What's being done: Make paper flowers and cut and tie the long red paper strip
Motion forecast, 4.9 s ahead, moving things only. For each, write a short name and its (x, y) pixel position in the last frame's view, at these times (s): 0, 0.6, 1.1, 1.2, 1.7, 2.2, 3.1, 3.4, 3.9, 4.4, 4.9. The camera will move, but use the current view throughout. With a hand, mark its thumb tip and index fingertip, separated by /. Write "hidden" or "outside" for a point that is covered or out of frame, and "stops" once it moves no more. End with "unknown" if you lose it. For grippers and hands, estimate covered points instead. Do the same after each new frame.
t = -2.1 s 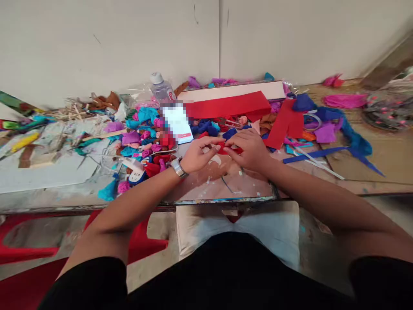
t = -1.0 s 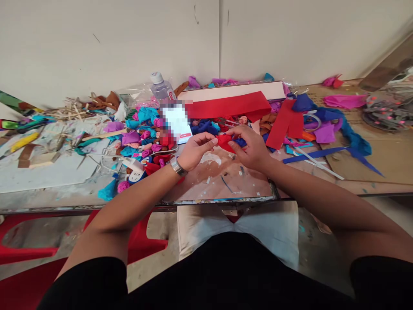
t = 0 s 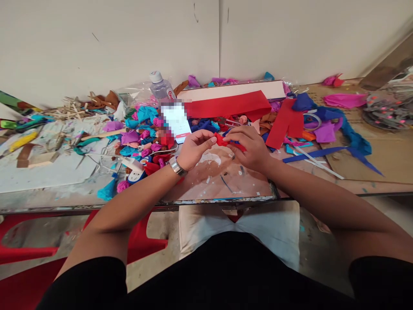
small red crepe paper flower: (223, 140) (224, 139) (225, 140) (224, 141) (222, 151) stops
left hand: (218, 138)/(215, 138) (218, 138)/(215, 140) (222, 142)/(218, 146) (222, 143)/(216, 143) (225, 151)/(223, 142) (222, 147)/(223, 141) (221, 145)/(221, 136) (220, 143)/(218, 134) (224, 152)/(223, 142) stops
right hand: (227, 144)/(223, 141) (230, 141)/(227, 135) (231, 140)/(228, 134) (230, 142)/(226, 136) (221, 152)/(220, 144) (222, 149)/(226, 148) (222, 150)/(224, 146) (223, 148)/(225, 142) (224, 147)/(227, 147) (224, 147)/(227, 147) (222, 148)/(225, 144)

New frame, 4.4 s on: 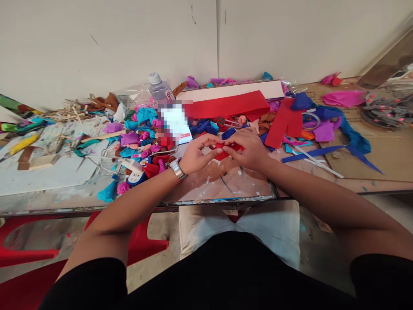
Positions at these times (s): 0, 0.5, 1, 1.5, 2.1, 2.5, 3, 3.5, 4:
left hand: (223, 153)/(221, 143) (222, 151)/(221, 143) (221, 145)/(220, 139) (222, 150)/(221, 141) (221, 149)/(221, 143) (221, 149)/(220, 139) (220, 150)/(223, 136) (222, 152)/(224, 136) (221, 149)/(223, 131)

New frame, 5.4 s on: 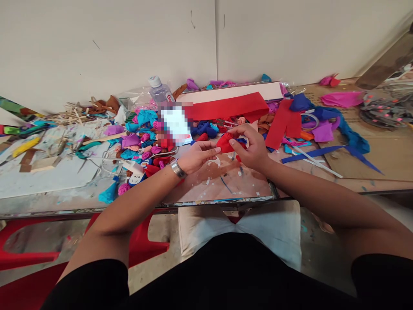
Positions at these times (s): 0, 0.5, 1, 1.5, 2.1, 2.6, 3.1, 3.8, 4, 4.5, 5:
small red crepe paper flower: (226, 143) (226, 144) (222, 153) stops
left hand: (222, 150)/(221, 149) (224, 152)/(221, 154) (223, 150)/(219, 142) (220, 146)/(219, 141) (224, 153)/(222, 143) (220, 147)/(218, 140) (220, 148)/(223, 141) (220, 146)/(219, 139) (220, 147)/(221, 141) stops
right hand: (231, 140)/(230, 135) (231, 140)/(229, 137) (223, 150)/(223, 146) (223, 148)/(225, 147) (221, 150)/(225, 148) (223, 147)/(225, 146) (222, 148)/(225, 146) (224, 147)/(226, 147) (223, 147)/(227, 147) (222, 150)/(225, 144) (224, 147)/(226, 147)

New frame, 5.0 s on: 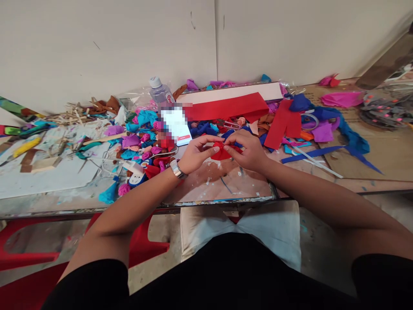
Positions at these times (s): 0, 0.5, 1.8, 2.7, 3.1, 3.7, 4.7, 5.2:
left hand: (222, 149)/(223, 142) (221, 149)/(220, 136) (224, 149)/(215, 151) (223, 153)/(220, 139) (221, 147)/(219, 141) (221, 149)/(215, 142) (220, 146)/(216, 146) (222, 152)/(219, 141)
right hand: (224, 147)/(226, 147) (224, 151)/(213, 143) (230, 140)/(227, 134) (222, 151)/(217, 144) (222, 150)/(224, 147) (222, 150)/(218, 144) (222, 148)/(220, 145) (221, 152)/(217, 147)

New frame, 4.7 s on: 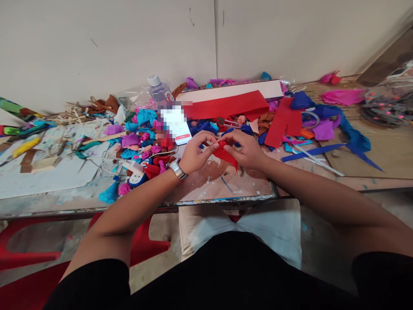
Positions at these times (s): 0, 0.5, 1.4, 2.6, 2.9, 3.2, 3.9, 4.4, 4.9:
small red crepe paper flower: (223, 152) (222, 152) (220, 150) (220, 147) (221, 147) (221, 148) (220, 148) (222, 145) (217, 139)
right hand: (223, 147)/(220, 143) (222, 150)/(217, 146) (222, 150)/(225, 147) (222, 148)/(223, 142) (223, 145)/(224, 144) (224, 146)/(225, 145) (222, 148)/(223, 143) (224, 146)/(226, 132) (222, 149)/(227, 146)

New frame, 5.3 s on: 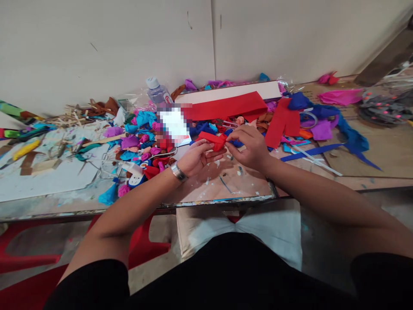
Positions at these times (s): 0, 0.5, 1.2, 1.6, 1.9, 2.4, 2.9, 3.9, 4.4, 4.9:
small red crepe paper flower: (216, 141) (218, 141) (216, 141) (217, 145) (217, 142) (216, 140) (216, 141) (218, 141) (222, 151) (221, 153)
left hand: (216, 146)/(215, 143) (217, 145)/(213, 145) (220, 146)/(214, 145) (220, 148)/(216, 145) (217, 146)/(215, 143) (215, 144)/(213, 143) (217, 146)/(217, 143) (218, 144)/(213, 142) (223, 153)/(220, 144) (221, 150)/(218, 141)
right hand: (227, 143)/(228, 143) (226, 147)/(229, 145) (223, 147)/(223, 143) (226, 145)/(225, 144) (229, 141)/(228, 138) (228, 143)/(227, 140) (228, 142)/(229, 143) (227, 143)/(229, 137) (223, 147)/(222, 142) (221, 150)/(219, 144)

